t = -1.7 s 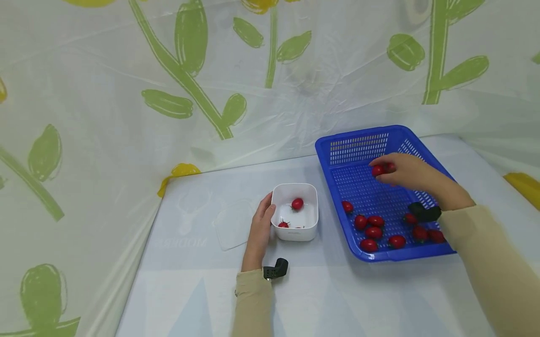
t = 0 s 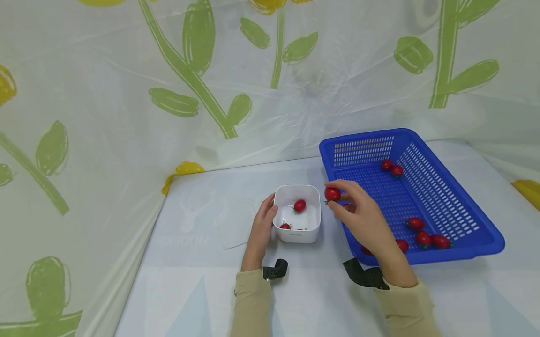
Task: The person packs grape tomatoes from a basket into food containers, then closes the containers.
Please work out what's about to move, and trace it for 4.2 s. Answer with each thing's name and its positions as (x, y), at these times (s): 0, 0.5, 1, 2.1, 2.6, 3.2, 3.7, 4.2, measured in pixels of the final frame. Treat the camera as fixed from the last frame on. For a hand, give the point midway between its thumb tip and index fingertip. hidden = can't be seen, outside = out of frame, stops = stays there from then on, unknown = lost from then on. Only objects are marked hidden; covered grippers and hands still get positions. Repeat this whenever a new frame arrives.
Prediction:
red grape tomato: (332, 194) (310, 207) (305, 216) (297, 227) stops
right hand: (326, 194) (304, 209) (299, 217) (301, 213) (304, 205) (339, 189) (353, 178) (376, 171)

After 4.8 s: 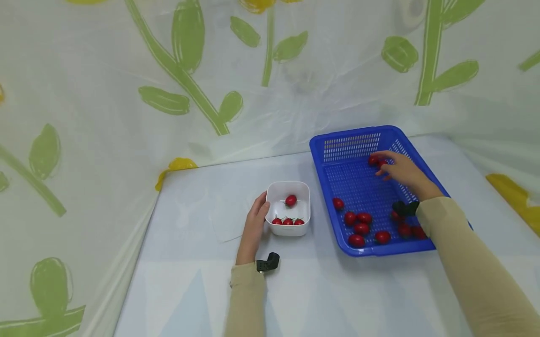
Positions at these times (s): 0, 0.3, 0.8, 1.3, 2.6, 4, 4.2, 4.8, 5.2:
red grape tomato: (382, 165) (382, 166) (381, 172) (381, 170) (315, 199) (278, 210) stops

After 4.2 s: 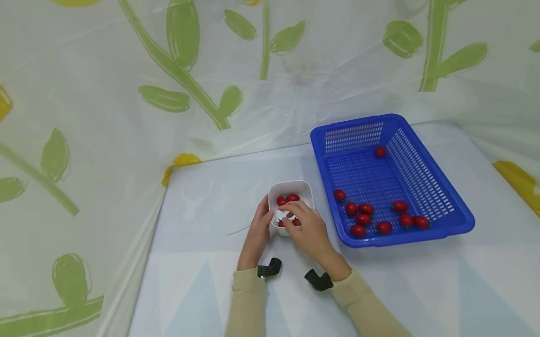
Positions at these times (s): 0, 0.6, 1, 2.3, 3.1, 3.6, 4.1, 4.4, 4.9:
red grape tomato: (381, 152) (381, 152) (381, 152) (381, 151) (376, 158) (373, 156) (360, 146) (349, 146) (328, 177)
right hand: (279, 215) (288, 212) (315, 183) (377, 151) (373, 160) (370, 159) (355, 147) (345, 147) (325, 175)

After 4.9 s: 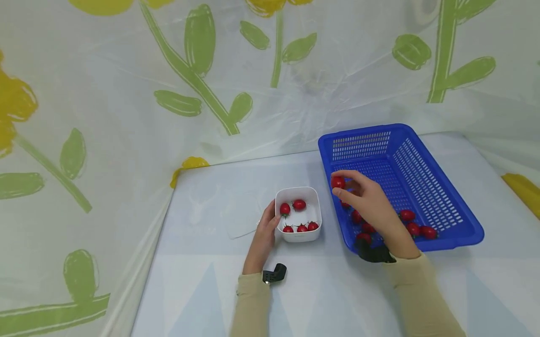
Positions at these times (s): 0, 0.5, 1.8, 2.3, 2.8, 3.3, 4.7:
red grape tomato: (337, 183) (321, 206) (305, 220) (299, 221) (305, 222) (301, 219) (301, 219)
right hand: (334, 181) (316, 207) (298, 221) (297, 222) (297, 223) (299, 222) (345, 196)

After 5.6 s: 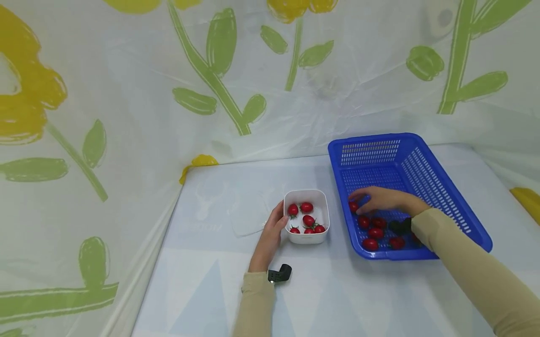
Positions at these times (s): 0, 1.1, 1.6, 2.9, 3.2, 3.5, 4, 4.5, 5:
red grape tomato: (354, 206) (353, 200) (362, 190) (362, 182) (358, 183) (351, 188) (332, 197) (315, 207) (316, 212)
right hand: (352, 207) (350, 204) (359, 192) (360, 180) (357, 182) (350, 187) (329, 198) (310, 209) (308, 214)

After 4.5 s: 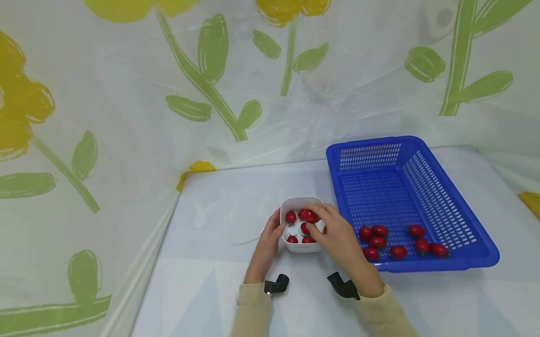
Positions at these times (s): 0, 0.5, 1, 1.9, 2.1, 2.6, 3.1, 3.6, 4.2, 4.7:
right hand: (306, 218) (304, 222) (305, 221) (301, 223) (300, 225) (300, 230) (305, 233) (331, 230) (353, 232) (370, 225)

